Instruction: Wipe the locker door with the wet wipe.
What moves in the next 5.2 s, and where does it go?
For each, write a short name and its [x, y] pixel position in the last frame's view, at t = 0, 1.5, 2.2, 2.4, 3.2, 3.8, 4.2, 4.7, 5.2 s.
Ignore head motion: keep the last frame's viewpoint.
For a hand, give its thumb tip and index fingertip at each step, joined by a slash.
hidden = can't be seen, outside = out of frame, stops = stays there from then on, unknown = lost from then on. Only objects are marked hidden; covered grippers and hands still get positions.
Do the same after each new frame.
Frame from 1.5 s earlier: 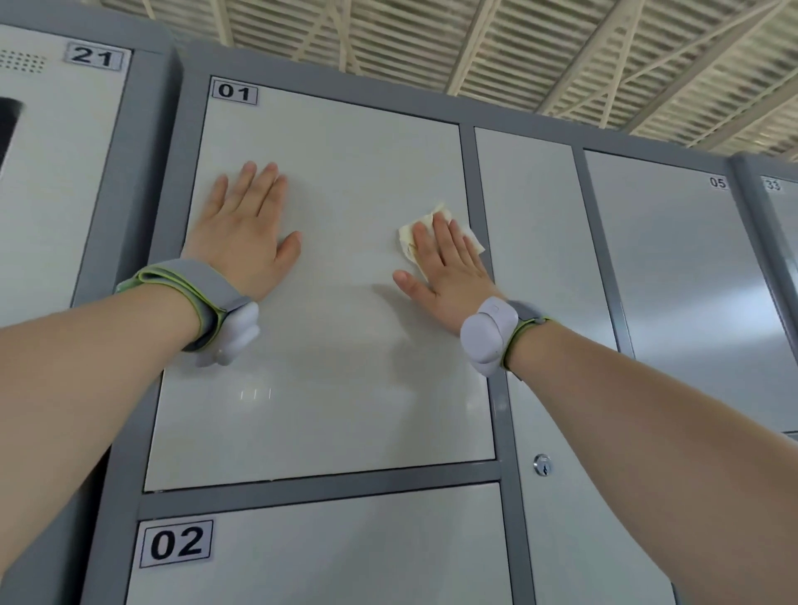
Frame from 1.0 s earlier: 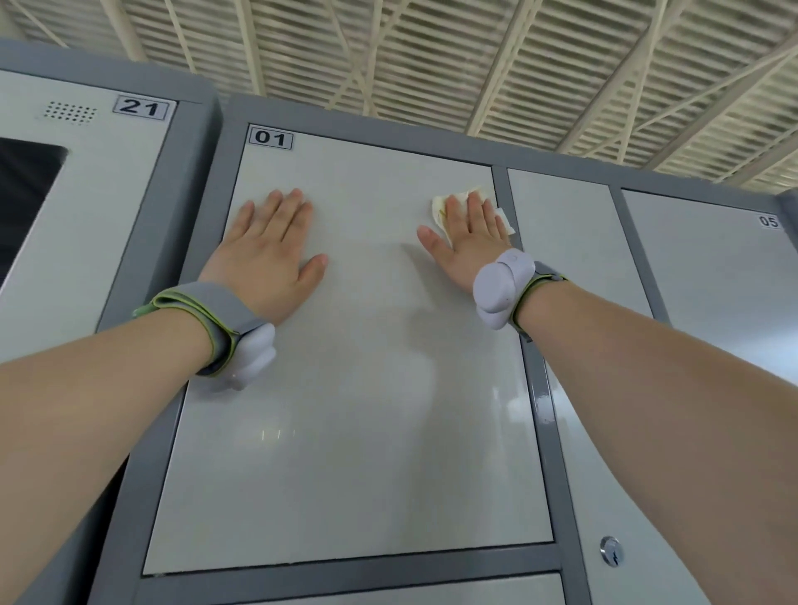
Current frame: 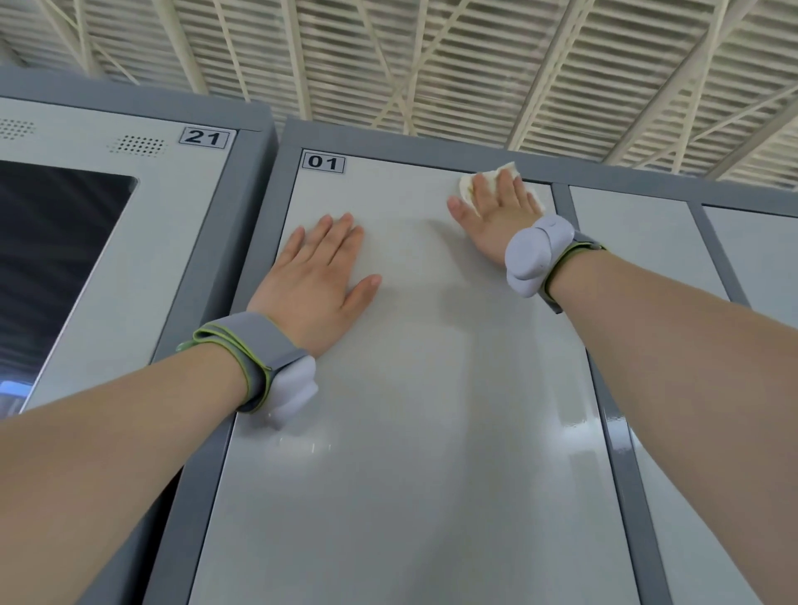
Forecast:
white wet wipe: [497, 191] [412, 176] [363, 179] [343, 205] [324, 170] [314, 168] [289, 226] [316, 205] [365, 198]
left hand: [375, 275]/[357, 219] [266, 241]/[246, 183] [264, 240]/[245, 183] [257, 229]/[238, 176] [168, 240]/[178, 185] [194, 238]/[176, 176] stops
right hand: [456, 214]/[471, 174] [393, 186]/[405, 169] [358, 200]/[356, 176] [337, 220]/[328, 195] [305, 194]/[316, 158] [308, 192]/[308, 161] [275, 245]/[276, 213] [305, 227]/[309, 198] [350, 213]/[356, 187]

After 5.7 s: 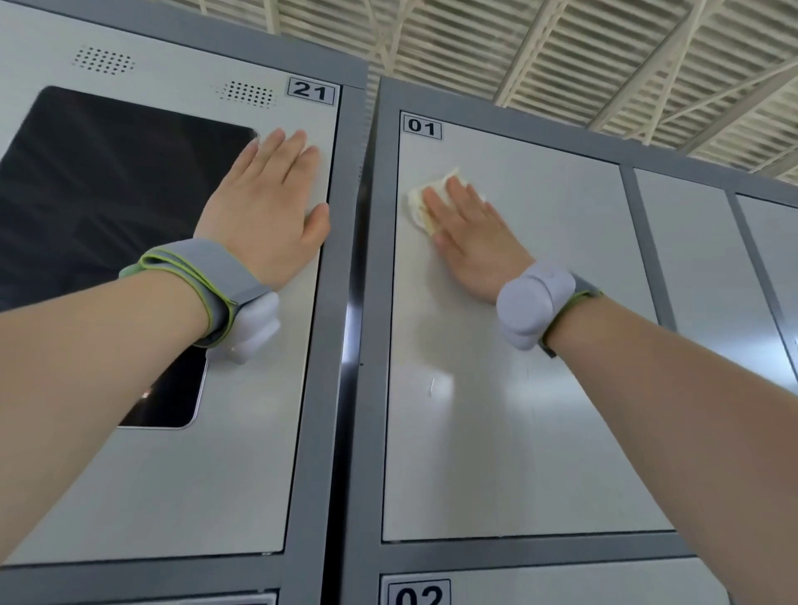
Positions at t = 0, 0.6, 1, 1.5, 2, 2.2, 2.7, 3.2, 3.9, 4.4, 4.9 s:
white wet wipe: [441, 203] [462, 225] [492, 214] [527, 203] [540, 196] [532, 210] [555, 199] [555, 210] [584, 221] [596, 217] [603, 229]
left hand: [318, 202]/[303, 148] [373, 225]/[355, 170] [380, 230]/[356, 179] [379, 238]/[357, 194] [384, 243]/[358, 201] [390, 250]/[355, 210] [388, 251]/[359, 205] [390, 254]/[359, 208] [395, 257]/[361, 210] stops
right hand: [436, 225]/[426, 185] [459, 248]/[445, 205] [484, 234]/[473, 195] [511, 225]/[509, 187] [517, 217]/[521, 183] [507, 235]/[511, 193] [526, 218]/[538, 181] [527, 229]/[539, 189] [546, 236]/[566, 201] [559, 226]/[580, 196] [566, 243]/[585, 208]

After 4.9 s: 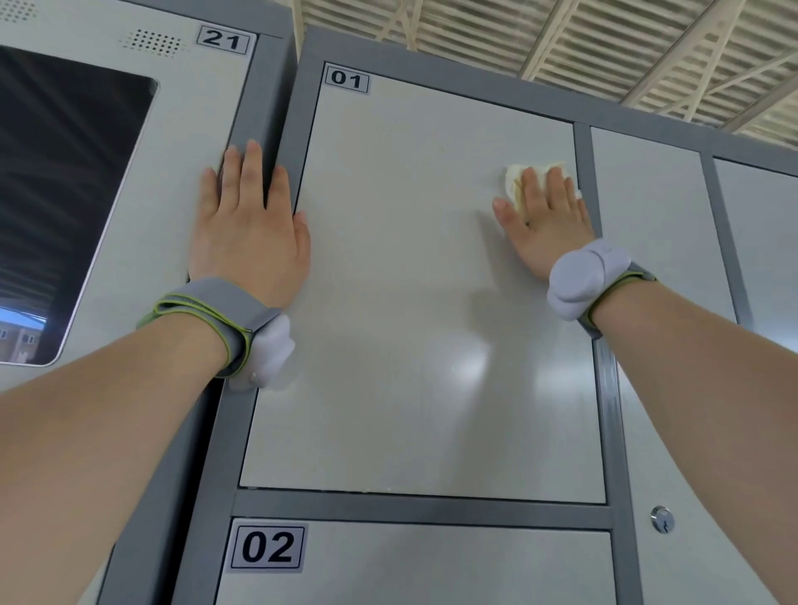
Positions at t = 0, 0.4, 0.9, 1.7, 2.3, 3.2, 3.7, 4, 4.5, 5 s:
white wet wipe: [540, 190] [520, 223] [498, 233] [506, 227] [482, 205] [385, 234] [371, 209] [366, 196] [309, 226] [296, 234]
left hand: [296, 213]/[269, 165] [295, 215]/[266, 166] [291, 212]/[267, 164] [284, 214]/[272, 174] [253, 218]/[208, 158] [218, 224]/[217, 173] [201, 241]/[196, 190] [198, 243]/[169, 184] [179, 247]/[165, 184] [168, 250]/[166, 185]
right hand: [497, 203]/[527, 167] [474, 243]/[506, 196] [457, 260]/[480, 208] [468, 249]/[490, 205] [440, 227]/[468, 183] [338, 272]/[367, 208] [324, 244]/[353, 184] [329, 227]/[351, 174] [274, 268]/[285, 202] [260, 280]/[271, 213]

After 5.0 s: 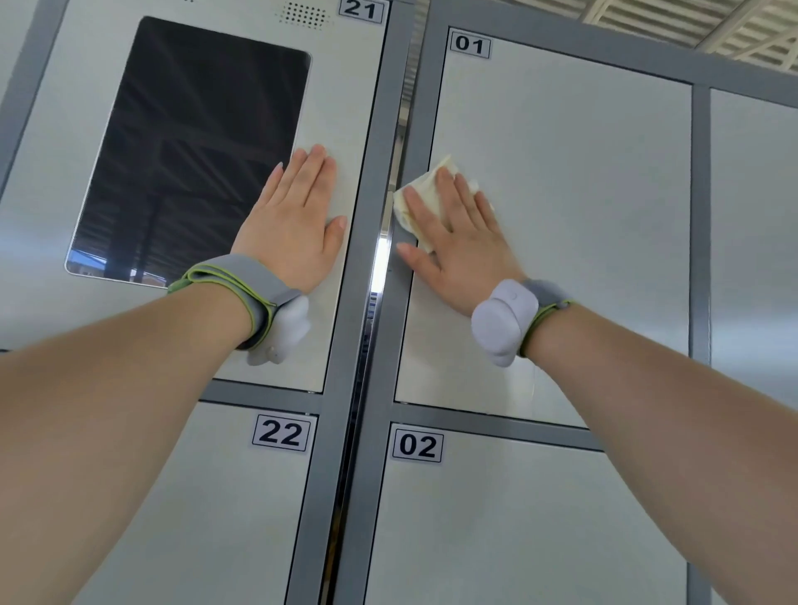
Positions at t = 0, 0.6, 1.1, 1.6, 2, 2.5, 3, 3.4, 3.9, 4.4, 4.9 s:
white wet wipe: [433, 201] [431, 233] [449, 233] [500, 224] [535, 217] [543, 239] [546, 274] [573, 252] [611, 250] [626, 255] [650, 256]
left hand: [340, 214]/[323, 155] [338, 227]/[318, 169] [335, 236]/[318, 177] [349, 229]/[313, 169] [369, 237]/[316, 175] [372, 235]/[315, 174] [379, 229]/[311, 178] [388, 253]/[336, 197] [398, 260]/[346, 201] [410, 269]/[367, 208] [419, 273]/[382, 216]
right hand: [403, 241]/[409, 181] [402, 278]/[400, 220] [415, 274]/[424, 215] [460, 261]/[477, 202] [491, 247]/[512, 195] [504, 275]/[525, 216] [506, 317]/[524, 250] [516, 291]/[548, 229] [552, 275]/[588, 224] [569, 279]/[605, 229] [596, 278]/[633, 232]

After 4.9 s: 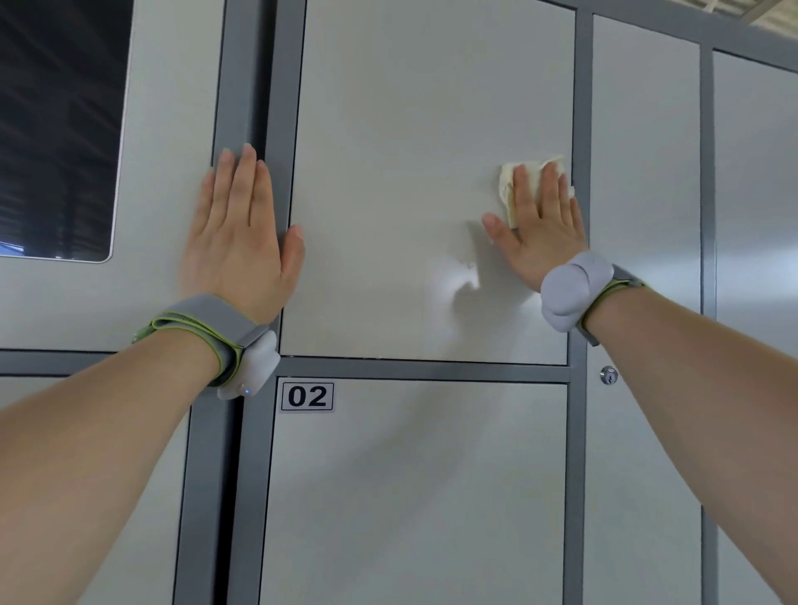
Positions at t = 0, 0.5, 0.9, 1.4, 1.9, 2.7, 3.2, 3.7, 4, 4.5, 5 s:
white wet wipe: [534, 191] [551, 197] [544, 252] [492, 274] [480, 262] [449, 266] [455, 244] [408, 251] [398, 230] [399, 196] [383, 189]
left hand: [291, 219]/[247, 159] [291, 220]/[250, 162] [290, 219]/[249, 164] [288, 220]/[252, 163] [276, 212]/[237, 156] [245, 257]/[220, 192] [232, 269]/[209, 205] [227, 267]/[208, 206] [226, 264]/[209, 205] [220, 263]/[209, 207] [204, 258]/[181, 194]
right hand: [485, 216]/[520, 168] [500, 219]/[535, 170] [477, 282]/[531, 225] [436, 320]/[477, 251] [421, 311]/[463, 239] [415, 301]/[442, 236] [407, 274]/[445, 218] [354, 296]/[382, 226] [333, 265]/[371, 203] [343, 227]/[370, 172] [329, 226]/[352, 165]

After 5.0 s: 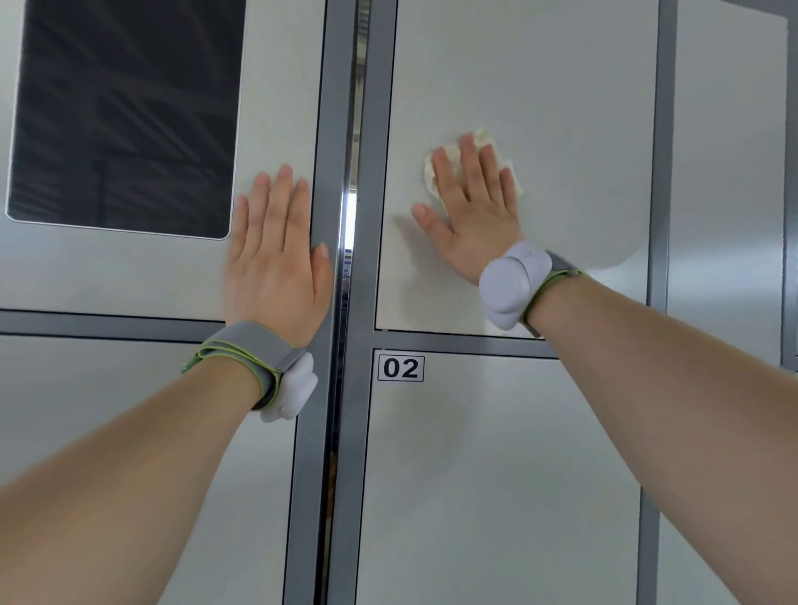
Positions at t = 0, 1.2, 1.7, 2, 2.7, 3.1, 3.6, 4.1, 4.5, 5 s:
white wet wipe: [470, 170] [420, 177] [427, 224] [407, 265] [400, 306] [438, 261] [466, 268] [507, 284] [494, 320] [499, 329]
left hand: [310, 236]/[290, 176] [283, 271]/[265, 214] [281, 277]/[265, 217] [282, 275]/[264, 215] [282, 278]/[266, 217] [280, 274]/[265, 216] [286, 282]/[261, 218] [321, 289]/[267, 225] [317, 288]/[264, 222] [364, 301]/[321, 239]
right hand: [418, 206]/[438, 148] [367, 219]/[382, 157] [383, 269]/[386, 206] [366, 323]/[369, 259] [368, 367]/[362, 302] [390, 318]/[402, 249] [420, 316]/[438, 247] [453, 326]/[478, 258] [451, 374]/[463, 304] [451, 393]/[460, 317]

